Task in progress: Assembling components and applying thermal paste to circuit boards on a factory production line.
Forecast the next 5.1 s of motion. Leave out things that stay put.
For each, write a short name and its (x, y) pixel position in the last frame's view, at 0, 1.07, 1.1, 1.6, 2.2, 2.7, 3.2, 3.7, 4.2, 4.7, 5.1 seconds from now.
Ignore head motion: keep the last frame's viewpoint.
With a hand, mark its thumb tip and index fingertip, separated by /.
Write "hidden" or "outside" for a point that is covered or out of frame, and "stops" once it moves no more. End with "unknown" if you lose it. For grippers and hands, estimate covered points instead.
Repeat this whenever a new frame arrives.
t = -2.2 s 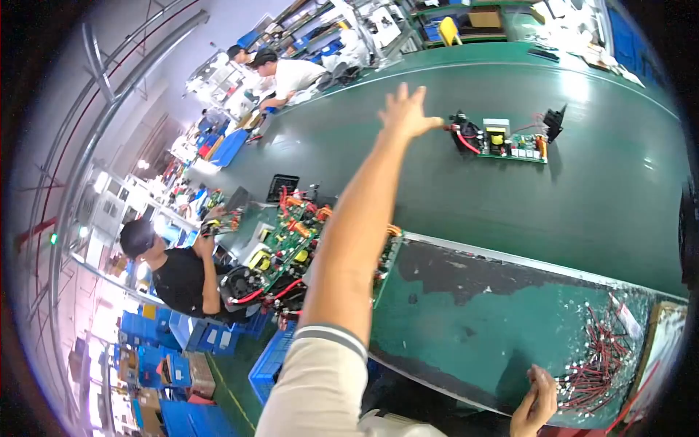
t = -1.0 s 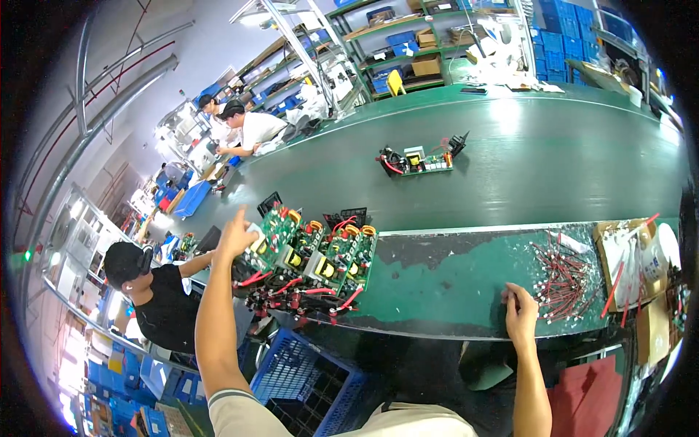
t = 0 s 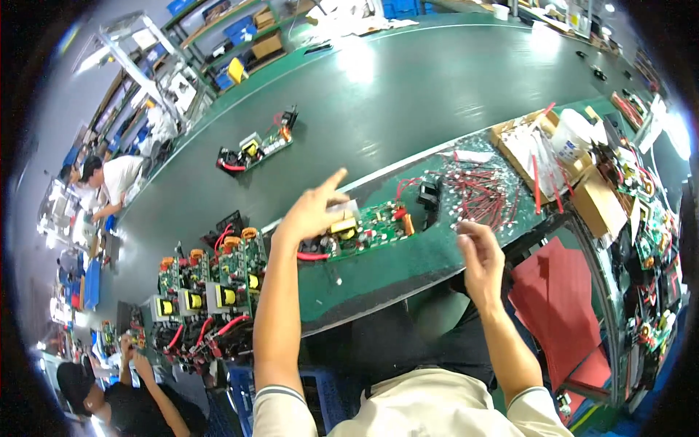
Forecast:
green circuit board with heatsink: (360, 228) (358, 228) (358, 226) (386, 238) (387, 244) stops
left hand: (340, 204)/(336, 165) (309, 233)/(287, 206) (310, 230)/(290, 202) (350, 199)/(343, 162) (354, 251)/(356, 230) (348, 252)/(341, 241) (357, 224)/(361, 215) (361, 208)/(360, 205) (372, 206)/(368, 208) (363, 197)/(357, 198) (362, 198)/(357, 198)
right hand: (452, 241)/(452, 226) (455, 193)/(439, 181) (451, 197)/(439, 188) (423, 337)/(419, 321) (384, 203)/(383, 200) (386, 196)/(385, 193) (369, 231)/(367, 219) (383, 195)/(382, 193) (384, 208)/(374, 202) (384, 199)/(378, 203) (381, 199)/(379, 203)

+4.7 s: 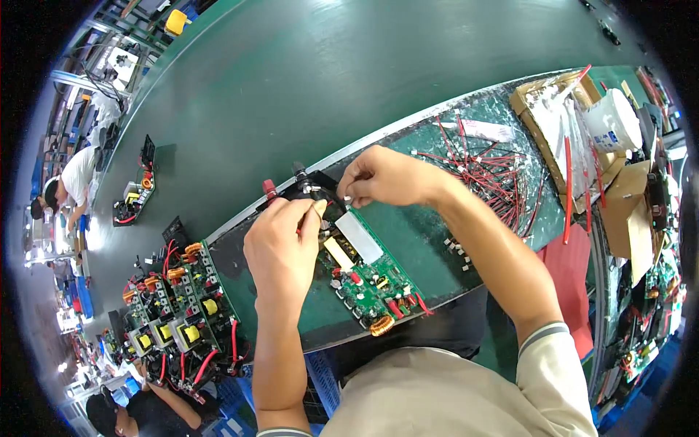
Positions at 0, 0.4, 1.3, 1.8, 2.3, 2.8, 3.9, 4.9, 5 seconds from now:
white glue tube: (484, 130) (484, 130) (484, 130) (484, 130) (484, 130) (469, 127) (361, 175) (307, 172) (318, 170)
left hand: (316, 205)/(308, 205) (314, 205)/(307, 205) (343, 256)/(327, 204) (349, 254)/(323, 212) (347, 252)/(323, 208) (323, 230)/(310, 187) (339, 185)/(288, 139) (282, 186)/(239, 148) (292, 186)/(252, 147)
right hand: (349, 193)/(342, 196) (345, 194)/(342, 197) (351, 205)/(345, 207) (357, 213)/(348, 214) (347, 208)/(348, 203) (481, 136)/(472, 99) (388, 173)/(366, 163) (429, 183)/(442, 141) (392, 197)/(394, 144)

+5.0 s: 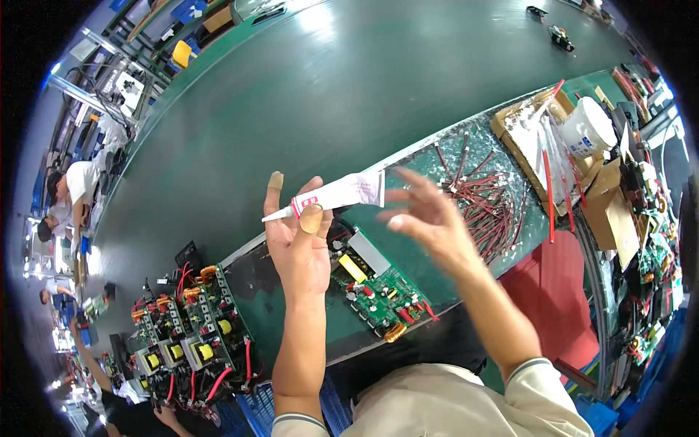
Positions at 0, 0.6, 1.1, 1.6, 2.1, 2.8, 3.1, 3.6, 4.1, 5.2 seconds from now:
white glue tube: (335, 194) (353, 205) (355, 203) (415, 201) (402, 222) (401, 221) (401, 221) (400, 222) (472, 145) (461, 151)
left hand: (315, 207)/(275, 176) (349, 217)/(287, 183) (349, 214)/(295, 182) (368, 263)/(347, 229) (380, 268)/(343, 233) (379, 271)/(343, 235) (380, 273)/(341, 235) (381, 272)/(342, 236) (376, 262)/(345, 225) (310, 224)/(296, 181)
right hand: (397, 215)/(396, 172) (395, 176)/(357, 179) (386, 179)/(355, 181) (430, 184)/(408, 186) (410, 211)/(398, 212) (408, 208)/(397, 213) (408, 208)/(398, 211) (406, 210)/(397, 212) (483, 129)/(479, 138) (434, 319)/(450, 302)

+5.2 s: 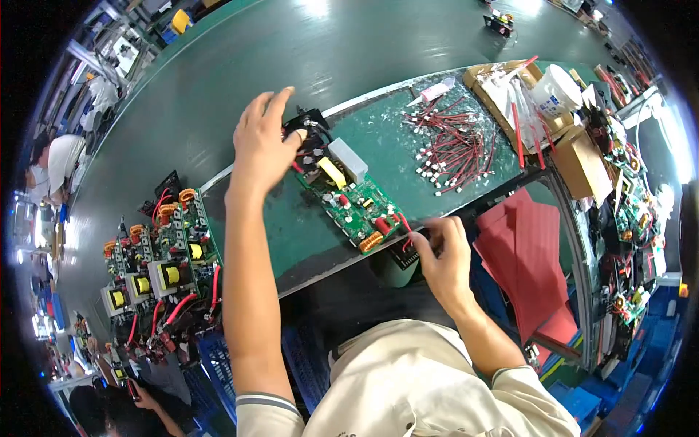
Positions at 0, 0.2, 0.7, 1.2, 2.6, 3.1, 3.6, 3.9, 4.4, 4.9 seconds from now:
green circuit board with heatsink: (344, 189) (348, 189) (325, 212) (305, 212) stops
black socket end panel: (404, 251) (414, 247) (422, 171) (347, 119) stops
red and black connector wire: hidden hidden hidden (445, 123) (362, 168) (338, 178) (337, 180) (336, 178) (316, 182) (330, 171)
left hand: (296, 136)/(289, 95) (302, 136)/(296, 95) (268, 189)/(243, 157) (338, 326)/(327, 301) (311, 202)/(300, 178) (330, 257)/(324, 220) (329, 253)/(319, 215) (335, 251)/(318, 212) (317, 200)/(309, 171) (325, 180)/(325, 166)
right hand: (412, 243)/(428, 224) (424, 250)/(435, 240) (425, 177)/(437, 170) (443, 121)/(442, 115) (347, 181)/(340, 176) (328, 198)/(326, 190) (327, 205)/(328, 198) (327, 204)/(329, 198) (323, 174)/(326, 167) (334, 159)/(334, 152)

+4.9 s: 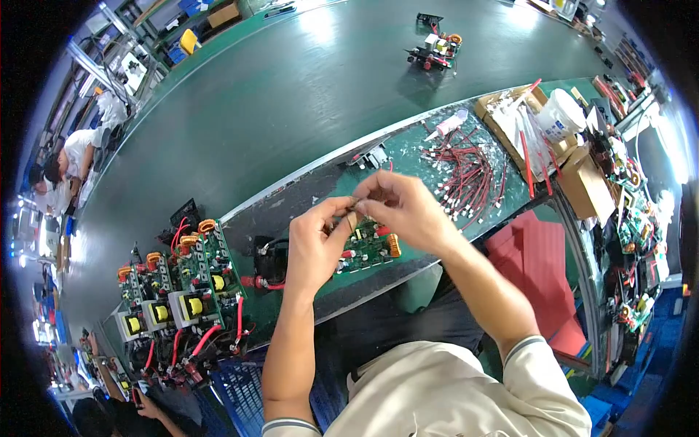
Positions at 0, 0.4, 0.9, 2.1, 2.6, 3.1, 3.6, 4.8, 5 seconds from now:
black socket end panel: (367, 157) (398, 173) (434, 192) (408, 200) (410, 183) (414, 193) (406, 179) (392, 186) (392, 169)
red and black connector wire: (354, 210) (351, 218) (383, 224) (381, 219) (383, 220) (386, 230) (377, 206) stops
left hand: (348, 218)/(347, 203) (355, 221)/(355, 207) (397, 229)/(400, 215) (382, 230)/(385, 224) (382, 230)/(386, 219) (384, 235)/(390, 224) (373, 206)/(378, 196) (376, 215)/(379, 209) (380, 215)/(378, 191)
right hand: (359, 199)/(357, 192) (353, 167)/(359, 153) (427, 210)/(434, 197) (409, 232)/(413, 202) (403, 210)/(417, 207) (395, 228)/(390, 239) (393, 204)/(400, 197) (396, 220)/(401, 194) (401, 200)/(406, 191)

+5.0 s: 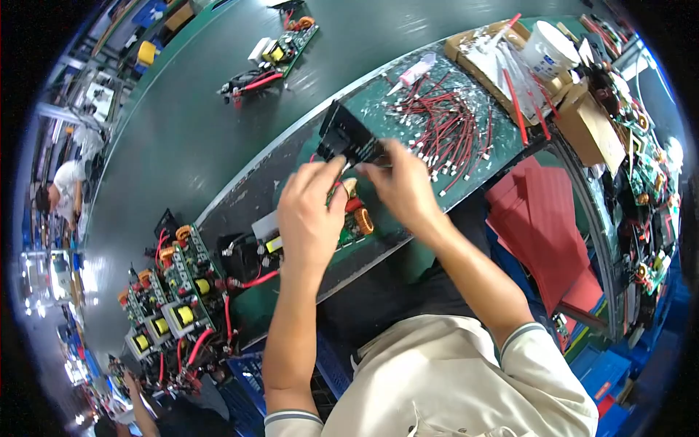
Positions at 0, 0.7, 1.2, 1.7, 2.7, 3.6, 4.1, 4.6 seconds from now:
red and black connector wire: (340, 184) (319, 186) stops
red-handled paste brush: (514, 105) (514, 105) (514, 105) (514, 105) (547, 93) (459, 244) (439, 267) (407, 280)
left hand: (344, 191)/(335, 165) (346, 246)/(305, 202) (345, 242)/(305, 197) (321, 262)/(271, 241) unknown
right hand: (368, 168)/(374, 157) (366, 239)/(341, 186) (363, 236)/(344, 190) (518, 150)/(521, 115) (521, 83)/(523, 80) (428, 232)/(420, 218) (398, 245)/(392, 240) (377, 255)/(366, 253)

